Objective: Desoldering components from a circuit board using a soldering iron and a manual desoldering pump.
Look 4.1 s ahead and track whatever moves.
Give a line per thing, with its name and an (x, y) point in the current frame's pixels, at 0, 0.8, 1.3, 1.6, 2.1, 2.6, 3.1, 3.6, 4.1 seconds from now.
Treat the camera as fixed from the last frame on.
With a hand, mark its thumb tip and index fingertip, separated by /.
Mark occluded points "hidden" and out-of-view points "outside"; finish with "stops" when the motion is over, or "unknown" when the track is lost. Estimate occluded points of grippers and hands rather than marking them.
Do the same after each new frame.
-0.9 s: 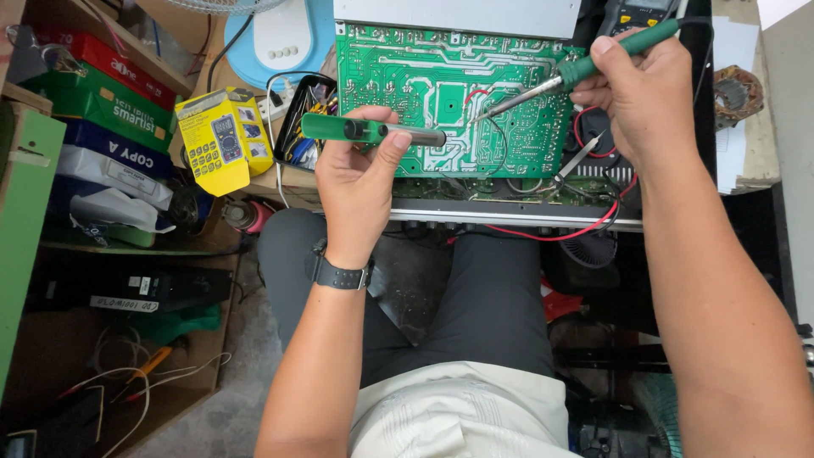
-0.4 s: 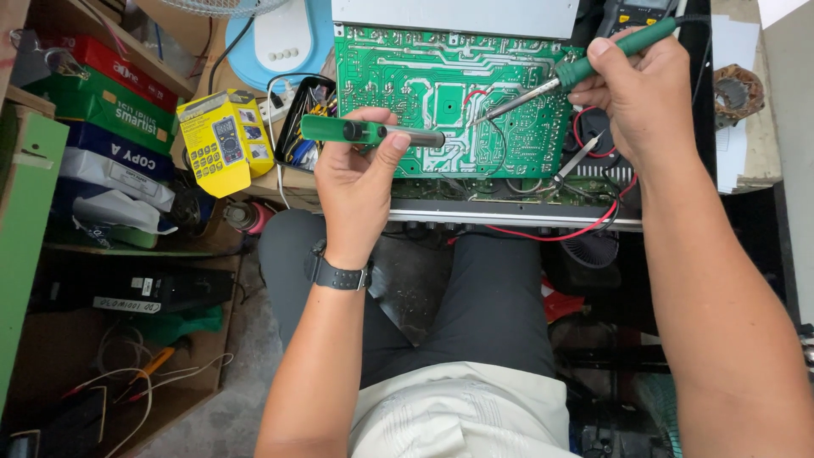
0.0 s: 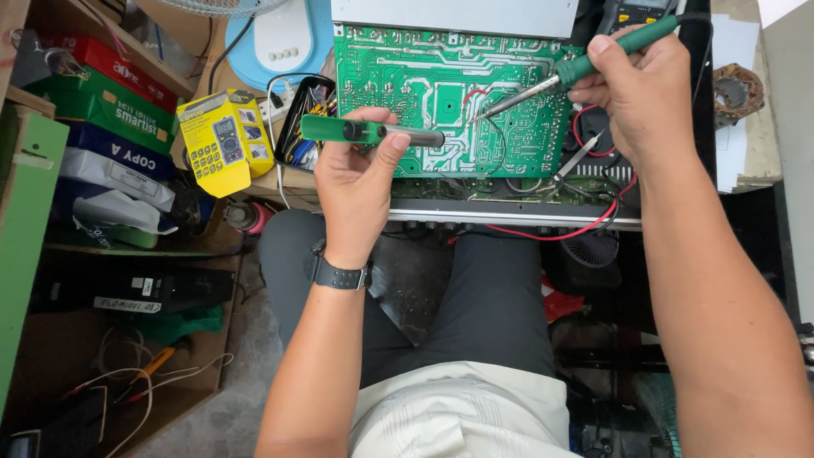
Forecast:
right hand: (599, 42)/(604, 46) (600, 42)/(606, 46) (598, 41)/(606, 44) (599, 41)/(606, 45) (600, 40)/(609, 43) (602, 41)/(616, 36) (609, 35)/(619, 38) (601, 41)/(611, 40) (598, 42)/(610, 42)

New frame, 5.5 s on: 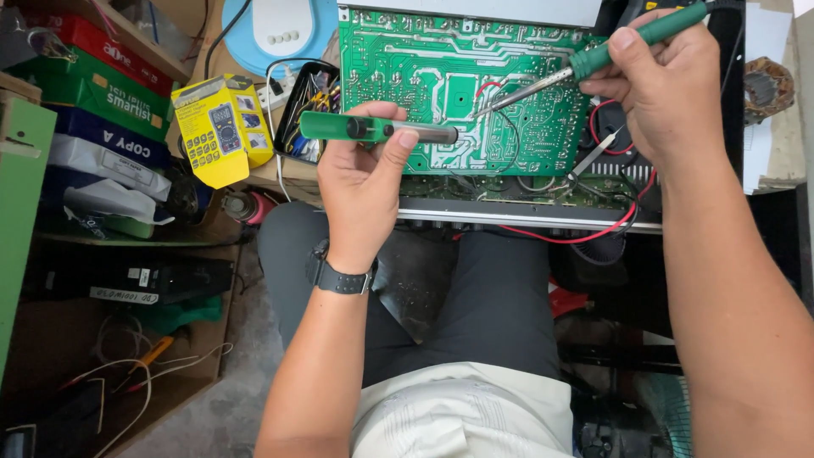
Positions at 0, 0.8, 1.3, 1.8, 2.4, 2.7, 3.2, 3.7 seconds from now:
green-handled soldering iron: (590, 61) (587, 64) (590, 61) (589, 61) (579, 28) (541, 0) stops
left hand: (407, 134)/(394, 111) (408, 134)/(395, 112) (409, 133)/(396, 111) (408, 132)/(395, 110) (402, 129)/(369, 88) (394, 126)/(379, 116) (406, 123)/(390, 112) (407, 122)/(389, 112)
right hand: (617, 33)/(621, 38) (614, 38)/(632, 31) (620, 34)/(634, 31) (619, 33)/(635, 29) outside outside outside outside

